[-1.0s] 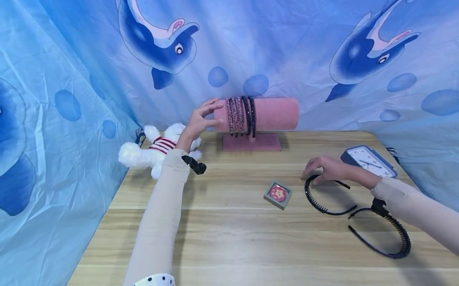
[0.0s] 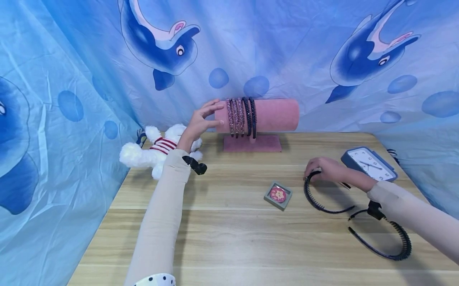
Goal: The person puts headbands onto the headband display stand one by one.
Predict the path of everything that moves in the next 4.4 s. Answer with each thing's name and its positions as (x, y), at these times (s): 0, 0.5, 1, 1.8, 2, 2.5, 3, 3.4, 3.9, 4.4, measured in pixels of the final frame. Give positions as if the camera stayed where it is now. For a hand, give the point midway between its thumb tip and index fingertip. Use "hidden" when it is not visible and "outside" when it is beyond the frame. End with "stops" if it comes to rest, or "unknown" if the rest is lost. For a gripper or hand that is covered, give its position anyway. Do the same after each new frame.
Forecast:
black toothed headband: (306, 184) (309, 175) (315, 157) (329, 130) (328, 122) (317, 111) (303, 111) (299, 112) (296, 111) (290, 112)
right hand: (305, 180) (314, 170) (323, 158) (328, 134) (327, 126) (315, 113) (301, 109) (298, 110) (295, 107) (287, 108)

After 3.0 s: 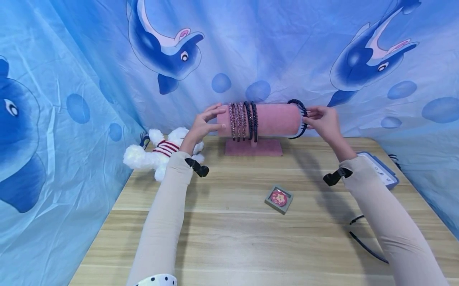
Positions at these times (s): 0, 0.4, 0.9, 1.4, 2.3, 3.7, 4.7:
black toothed headband: (303, 115) (300, 116) (297, 116) (291, 116) (269, 117) (263, 119) (263, 119)
right hand: (302, 113) (299, 114) (296, 112) (288, 112) (266, 114) (265, 123) (348, 216)

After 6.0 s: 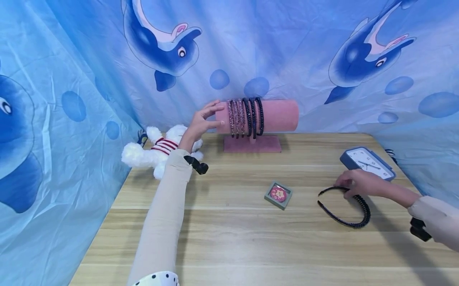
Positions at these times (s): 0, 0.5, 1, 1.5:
black toothed headband: (366, 211) (367, 209) (356, 191) (352, 170)
right hand: (337, 194) (349, 195) (340, 177) (342, 157)

